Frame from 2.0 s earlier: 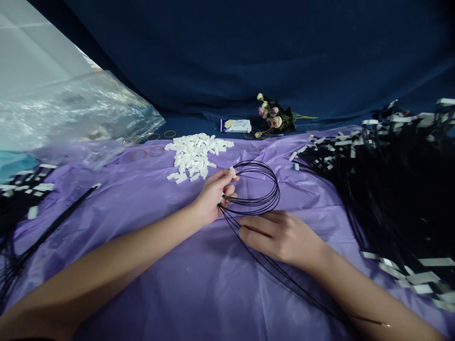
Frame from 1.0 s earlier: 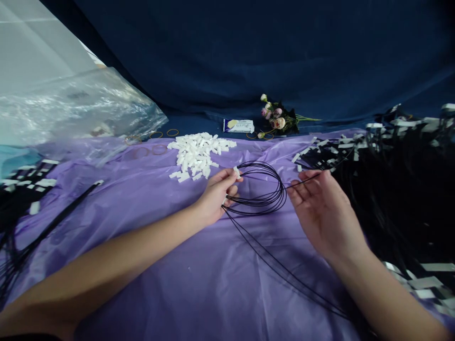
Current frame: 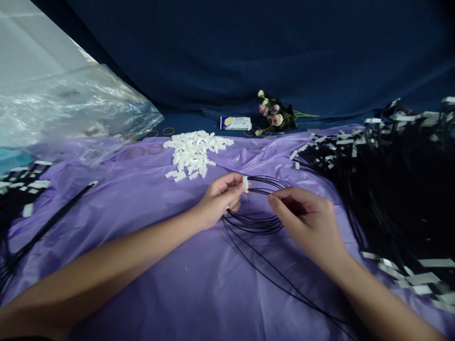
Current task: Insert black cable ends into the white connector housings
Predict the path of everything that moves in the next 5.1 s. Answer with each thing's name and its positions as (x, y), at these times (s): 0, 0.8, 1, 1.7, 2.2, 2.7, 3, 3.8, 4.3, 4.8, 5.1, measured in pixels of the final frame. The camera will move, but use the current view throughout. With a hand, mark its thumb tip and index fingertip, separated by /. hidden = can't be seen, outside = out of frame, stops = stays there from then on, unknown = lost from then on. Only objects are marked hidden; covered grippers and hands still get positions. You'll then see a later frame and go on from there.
black cable harness with two white connectors: (259, 216) (261, 215) (261, 217) (260, 219) (254, 195) (252, 195) (249, 193) (248, 191) (249, 190) (249, 191) (252, 193)
left hand: (248, 184)/(248, 186) (246, 186)/(246, 182) (248, 189)/(248, 184) (252, 188)/(249, 185) (231, 166)/(232, 174) (229, 167)/(230, 173) (227, 167)/(232, 175) (225, 166)/(230, 175) (226, 165)/(231, 175) stops
right hand: (271, 200)/(268, 204) (275, 201)/(272, 209) (272, 201)/(270, 209) (265, 201)/(260, 205) (264, 240)/(244, 237) (240, 264)/(231, 265) (245, 269)/(238, 269) (242, 269)/(235, 271) (241, 268)/(239, 273) (262, 258)/(245, 253) (364, 199)/(346, 180)

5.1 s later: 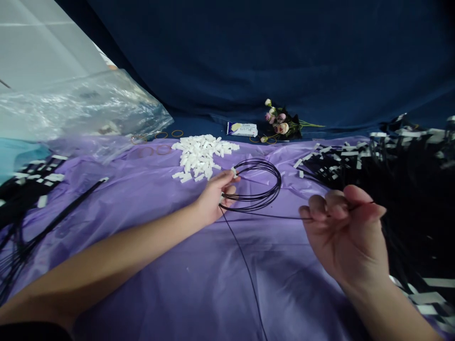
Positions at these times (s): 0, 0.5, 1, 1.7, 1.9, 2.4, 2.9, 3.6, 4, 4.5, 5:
black cable harness with two white connectors: (257, 198) (262, 217) (263, 220) (259, 212) (259, 201) (258, 200) (261, 212) (262, 214) (264, 222) (264, 225) (263, 227)
left hand: (235, 171)/(235, 177) (249, 185)/(249, 187) (251, 189)/(253, 190) (245, 179)/(245, 183) (237, 170)/(240, 176) (237, 172)/(239, 177) (244, 180)/(244, 182) (247, 184)/(246, 185) (252, 194)/(252, 189) (253, 201)/(260, 197) (253, 203)/(258, 199)
right hand: (366, 211)/(349, 192) (274, 208)/(272, 209) (273, 209)/(270, 209) (278, 215)/(273, 203) (255, 248)/(240, 244) (305, 191)/(298, 192) (270, 211)/(272, 218) (272, 205)/(271, 213) (270, 204)/(269, 223) (268, 206)/(261, 218) (274, 206)/(275, 221)

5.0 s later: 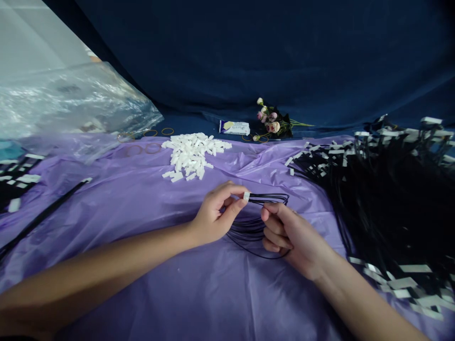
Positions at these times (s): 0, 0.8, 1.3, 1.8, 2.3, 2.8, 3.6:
black cable harness with two white connectors: (255, 225) (254, 229) (252, 229) (260, 214) (309, 214) (317, 172) hidden
left hand: (244, 201)/(250, 197) (248, 202)/(251, 197) (247, 200)/(249, 195) (238, 183)/(238, 184) (232, 168)/(230, 167) (157, 180)/(163, 166) unknown
right hand: (266, 204)/(267, 219) (260, 206)/(259, 221) (256, 207)/(256, 223) (267, 204)/(271, 191) (319, 201)/(300, 242) (353, 189)/(335, 182) (332, 214)/(316, 183)

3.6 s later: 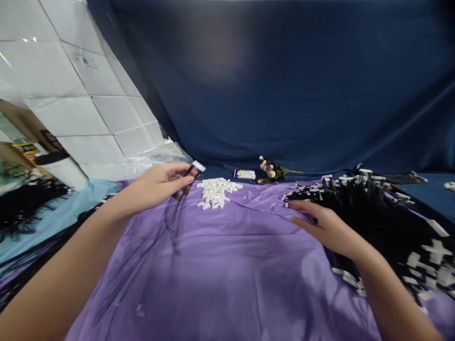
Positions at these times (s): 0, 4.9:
large bundle of black cables: (46, 254) (44, 237)
right hand: (295, 216)/(290, 203) (253, 241)/(249, 240)

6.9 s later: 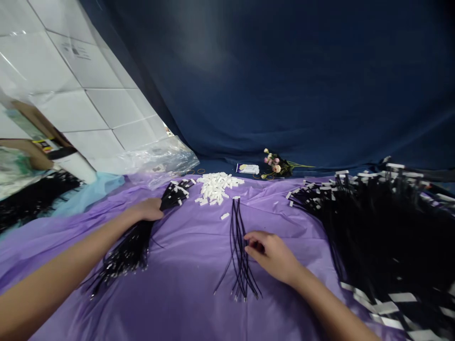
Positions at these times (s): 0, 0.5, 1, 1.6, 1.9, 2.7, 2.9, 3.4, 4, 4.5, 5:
black cable set with white end connector: (238, 248) (238, 248) (238, 248) (243, 249) (252, 274) (260, 280) (261, 279) (261, 280) (262, 272) stops
large bundle of black cables: (142, 232) (142, 220) stops
small white connector housing: (225, 216) (225, 216) (257, 217) (267, 217) (268, 214) (265, 219) (263, 214) (264, 215) (261, 211) (259, 209) (258, 209)
left hand: (165, 213)/(166, 211) (213, 216)/(211, 211) (255, 215)/(256, 217) (242, 199)/(246, 198) (245, 208)/(248, 210) (263, 215)/(263, 223) (260, 213)/(260, 218) (260, 214)/(261, 218) (259, 210)/(257, 215) (256, 208)/(254, 212) (255, 209)/(252, 211)
right hand: (248, 246)/(242, 240) (242, 248)/(240, 246) (258, 221)/(259, 220) (268, 213)/(270, 216) (268, 212)/(271, 215) (265, 217)/(267, 220) (259, 224)/(262, 229) (254, 230)/(256, 237) (291, 203)/(286, 206) (286, 212)/(285, 213) (272, 223)/(271, 229)

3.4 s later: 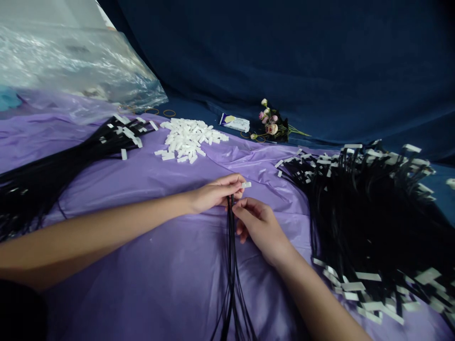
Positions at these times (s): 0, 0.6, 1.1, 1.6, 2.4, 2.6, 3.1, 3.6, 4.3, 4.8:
small white connector housing: (246, 185) (243, 180) (240, 177) (239, 177) (241, 189) (241, 190) (238, 182) stops
left hand: (244, 185)/(243, 190) (244, 180)/(238, 185) (240, 177)/(235, 181) (238, 178)/(233, 180) (242, 192)/(237, 197) (243, 193)/(237, 198) (241, 183)/(236, 187) stops
right hand: (232, 205)/(233, 212) (292, 178)/(283, 180) (283, 188)/(279, 190) (258, 199)/(255, 205) (256, 197)/(252, 192) (255, 196)/(252, 192) (237, 218)/(233, 220) (244, 215)/(239, 217) (245, 216)/(240, 219) (303, 177)/(293, 180)

